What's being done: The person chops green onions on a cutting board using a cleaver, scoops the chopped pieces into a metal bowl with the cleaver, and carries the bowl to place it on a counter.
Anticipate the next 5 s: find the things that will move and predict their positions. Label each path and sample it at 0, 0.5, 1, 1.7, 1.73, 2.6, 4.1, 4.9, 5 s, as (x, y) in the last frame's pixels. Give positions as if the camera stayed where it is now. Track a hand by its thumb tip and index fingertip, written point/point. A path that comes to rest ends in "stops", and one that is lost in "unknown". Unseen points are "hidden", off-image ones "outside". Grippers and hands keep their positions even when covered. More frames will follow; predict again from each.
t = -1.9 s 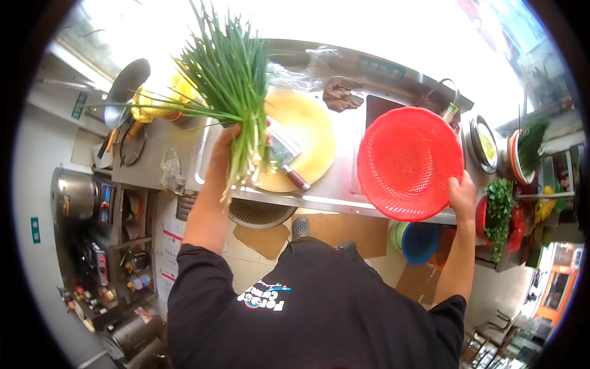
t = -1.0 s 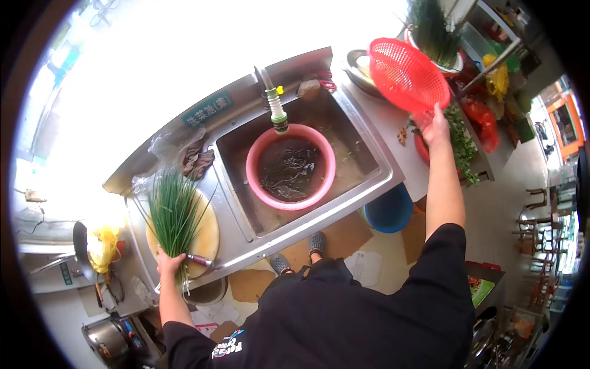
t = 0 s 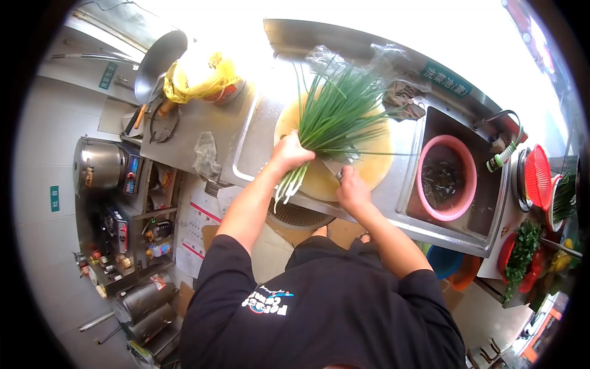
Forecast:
bunch of green onions: (323, 125) (322, 103) (342, 121) (343, 136) (344, 136) (306, 108) (289, 110) stops
cleaver: (334, 167) (343, 160) (382, 172) (389, 179) (389, 178) (433, 177) (404, 117) (356, 144) (348, 150)
left hand: (310, 152)/(299, 135) (311, 139)/(312, 117) (338, 155)/(335, 134) (346, 167)/(340, 154) (345, 166)/(340, 154) (308, 135)/(310, 121) (293, 144)/(295, 126) stops
right hand: (340, 185)/(345, 168) (353, 187)/(357, 174) (389, 200)/(394, 190) (406, 210)/(404, 198) (408, 212)/(407, 199) (427, 210)/(427, 202) (404, 144)/(402, 144) (369, 175)/(366, 173) (367, 177)/(364, 175)

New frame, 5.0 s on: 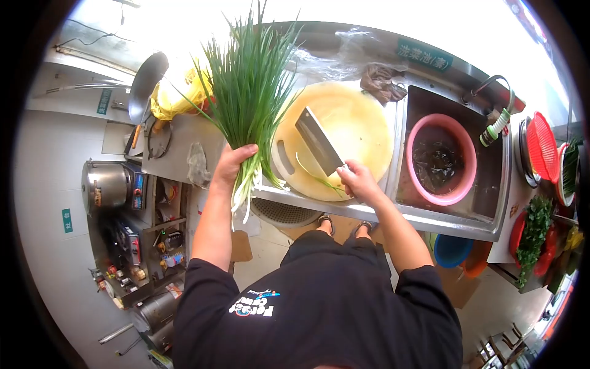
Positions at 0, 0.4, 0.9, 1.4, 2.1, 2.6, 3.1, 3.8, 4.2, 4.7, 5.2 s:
bunch of green onions: (248, 113) (247, 115) (240, 114) (249, 108) (256, 115) (262, 112) (255, 115) (342, 146) (334, 128) (331, 138) (332, 137)
cleaver: (319, 142) (388, 136) (359, 104) (340, 126) (403, 143) (387, 144) (348, 143) (451, 199) (422, 182) (331, 147) (320, 153)
left hand: (255, 146)/(258, 128) (255, 148)/(261, 130) (248, 150)/(254, 132) (255, 146)/(260, 126) (261, 148)/(267, 131) (267, 146)/(272, 129) (262, 148)/(267, 129) (319, 186)/(315, 136) (309, 153)/(297, 124) (310, 162)/(301, 137) (309, 161)/(304, 146)
right hand: (342, 167)/(341, 166) (395, 171)/(393, 168) (363, 129)/(361, 132) (353, 154)/(353, 155) (407, 176)/(405, 174) (399, 176)/(398, 173) (370, 170)/(368, 167) (443, 242)/(443, 238) (427, 227)/(423, 230) (352, 183)/(352, 178) (336, 186)/(344, 190)

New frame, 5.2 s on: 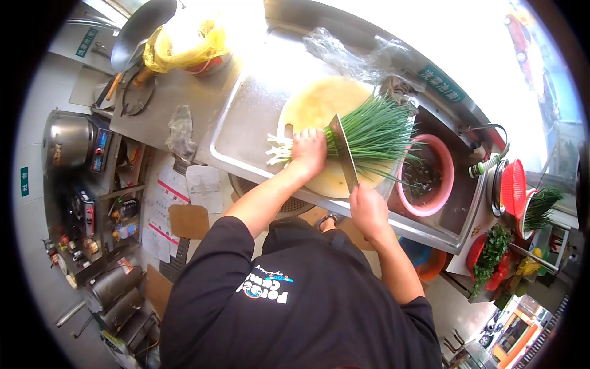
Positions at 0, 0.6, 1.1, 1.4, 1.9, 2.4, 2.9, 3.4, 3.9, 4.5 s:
bunch of green onions: (348, 137) (342, 137) (348, 141) (352, 147) (358, 157) (324, 152) stops
cleaver: (344, 152) (332, 131) (366, 114) (357, 109) (390, 140) (367, 161) (383, 122) (387, 135) (391, 135) (372, 151)
left hand: (319, 154)/(318, 138) (319, 150)/(316, 137) (315, 166)/(308, 155) (330, 179)/(314, 174) (350, 145)/(350, 147) (345, 130)/(312, 106) (338, 129)/(303, 113) stops
right hand: (356, 189)/(360, 193) (338, 162)/(344, 166) (386, 149)/(386, 151) (397, 106)/(395, 107) (421, 138)/(423, 138) (378, 168)/(377, 175) (395, 149)/(396, 156) (404, 159)/(406, 164) (408, 150)/(411, 160) (383, 182)/(385, 188)

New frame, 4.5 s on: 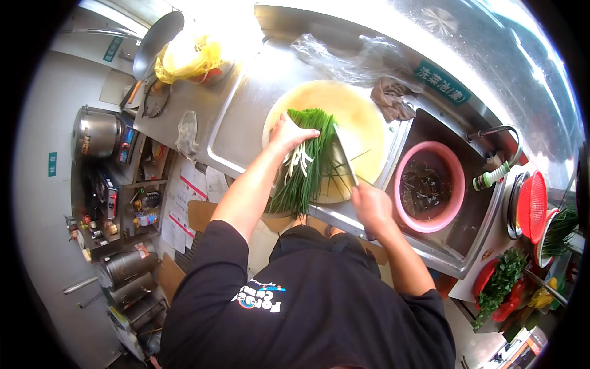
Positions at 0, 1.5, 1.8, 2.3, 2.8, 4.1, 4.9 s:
bunch of green onions: (301, 157) (309, 154) (304, 153) (304, 153) (307, 158) (303, 164) (294, 185)
cleaver: (345, 155) (356, 186) (357, 187) (368, 188) (370, 186) (366, 162) (367, 191)
left hand: (313, 133)/(285, 116) (334, 164)/(323, 125) (329, 154)/(313, 119) (329, 156)/(313, 120) (334, 162)/(323, 129) (337, 166)/(320, 137) (321, 190)/(315, 161)
right hand: (355, 188)/(360, 195) (362, 215)/(362, 221) (367, 215)/(367, 222) (376, 218)/(377, 227) (375, 215)/(375, 223) (375, 198)/(375, 199) (376, 224)/(379, 224)

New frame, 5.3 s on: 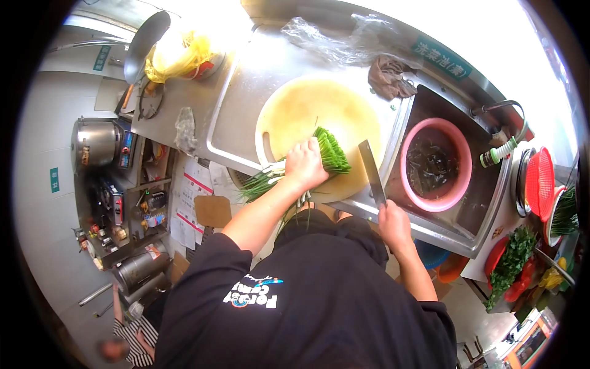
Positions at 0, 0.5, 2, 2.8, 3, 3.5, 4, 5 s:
bunch of green onions: (297, 170) (298, 176) (293, 180) (294, 178) (292, 179) (293, 179) (294, 180) (298, 188)
cleaver: (372, 173) (348, 167) (333, 156) (326, 134) (326, 144) (325, 144) (330, 144) (330, 132)
left hand: (326, 167)/(313, 144) (336, 172)/(314, 148) (326, 174)/(313, 151) (329, 173)/(314, 151) (332, 173)/(314, 150) (330, 175)/(314, 151) (329, 174)/(314, 152) (339, 187)/(309, 150)
right hand: (381, 208)/(383, 207) (364, 207)/(366, 205) (352, 182)/(357, 185) (359, 160)/(365, 163) (361, 166)/(368, 169) (368, 163)/(372, 165) (365, 169)/(372, 173) (352, 158)/(359, 160)

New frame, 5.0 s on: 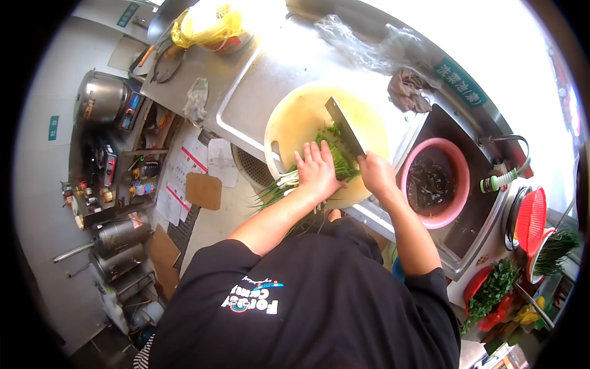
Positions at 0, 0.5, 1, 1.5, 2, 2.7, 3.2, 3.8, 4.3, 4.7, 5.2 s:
bunch of green onions: (302, 177) (299, 172) (298, 177) (298, 177) (298, 180) (296, 164) (291, 158) (291, 164) stops
cleaver: (345, 128) (361, 144) (339, 147) (346, 158) (337, 147) (345, 146) (349, 147) (340, 152) (331, 137) (337, 142) (331, 130)
left hand: (343, 184)/(320, 142) (329, 169)/(311, 136) (326, 166)/(312, 138) (331, 170)/(313, 141) (341, 181)/(317, 141) (319, 162)/(306, 136) (320, 157)/(315, 125) (325, 161)/(316, 137) (328, 160)/(318, 140) (328, 164)/(318, 142) (327, 165)/(319, 141)
right hand: (361, 157)/(367, 161) (375, 177)/(379, 183) (355, 180)/(357, 182) (358, 197)/(363, 198) (349, 176)/(354, 180) (354, 178)/(359, 183) (358, 179)/(361, 185) (356, 194)/(361, 195) (348, 172)/(350, 173) (362, 178)/(366, 181) (360, 162)/(364, 166)

